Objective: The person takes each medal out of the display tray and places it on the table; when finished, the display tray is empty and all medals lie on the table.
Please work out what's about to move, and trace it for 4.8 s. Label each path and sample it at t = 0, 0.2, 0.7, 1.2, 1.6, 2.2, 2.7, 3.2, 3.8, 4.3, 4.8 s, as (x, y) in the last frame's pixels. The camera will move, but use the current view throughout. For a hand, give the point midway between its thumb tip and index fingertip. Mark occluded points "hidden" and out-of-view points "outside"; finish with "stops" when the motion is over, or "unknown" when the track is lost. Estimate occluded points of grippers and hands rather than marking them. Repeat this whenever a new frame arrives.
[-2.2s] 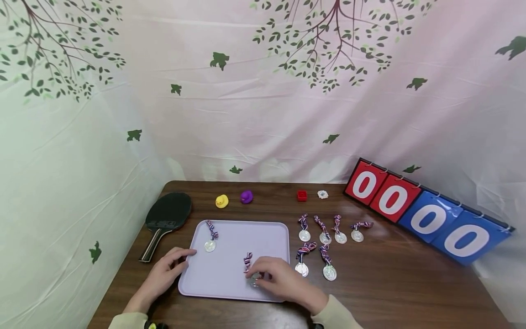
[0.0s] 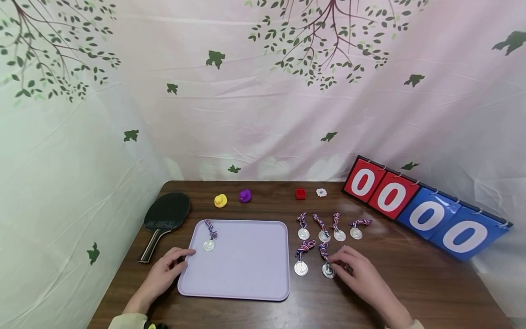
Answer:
silver medal with striped ribbon: (210, 239) (210, 239) (210, 239) (210, 239) (210, 239) (210, 238) (209, 238) (210, 244) (217, 246) (231, 255) (263, 246)
silver medal with striped ribbon: (326, 264) (322, 250) (321, 263) stops
right hand: (335, 267) (319, 267) (285, 269) (252, 264) (233, 260) (208, 253) (208, 252) (210, 254) (221, 254) (237, 261) (271, 252)

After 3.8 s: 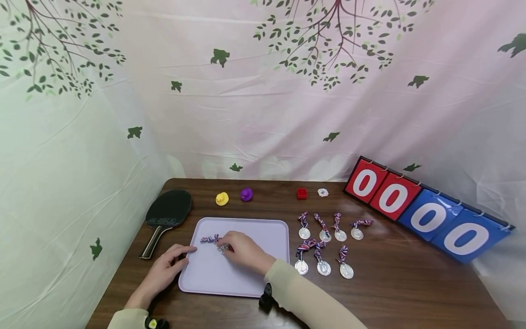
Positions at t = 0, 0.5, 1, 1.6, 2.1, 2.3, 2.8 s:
silver medal with striped ribbon: (219, 243) (232, 252) (265, 245) (301, 243) (329, 241) (340, 242) (365, 254)
right hand: (222, 251) (238, 258) (272, 251) (309, 249) (339, 246) (350, 248) (375, 260)

